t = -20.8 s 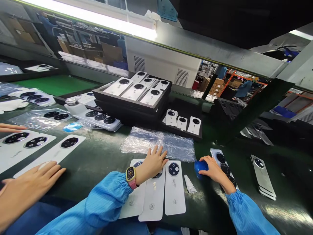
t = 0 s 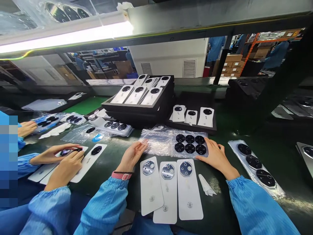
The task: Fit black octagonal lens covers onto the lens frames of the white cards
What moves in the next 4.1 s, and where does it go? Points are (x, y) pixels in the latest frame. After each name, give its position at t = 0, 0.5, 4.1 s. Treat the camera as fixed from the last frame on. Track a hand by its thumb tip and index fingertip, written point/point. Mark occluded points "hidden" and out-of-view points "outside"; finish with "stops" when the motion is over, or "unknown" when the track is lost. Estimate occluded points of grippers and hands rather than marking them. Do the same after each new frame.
clear sheet of six black lens covers: (190, 144) (190, 144) (181, 148)
left hand: (137, 136)/(141, 137) (133, 140)/(134, 140) (147, 230)/(155, 221)
right hand: (196, 154)/(200, 138) (195, 154)/(198, 139) (174, 190)/(175, 180)

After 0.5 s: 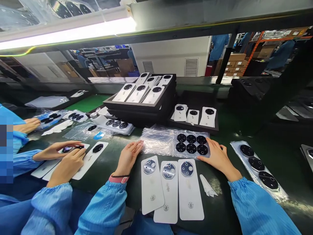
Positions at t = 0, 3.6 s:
clear sheet of six black lens covers: (192, 144) (183, 148)
left hand: (134, 139)/(135, 139) (148, 230)/(156, 221)
right hand: (197, 154)/(200, 139) (176, 191)/(177, 180)

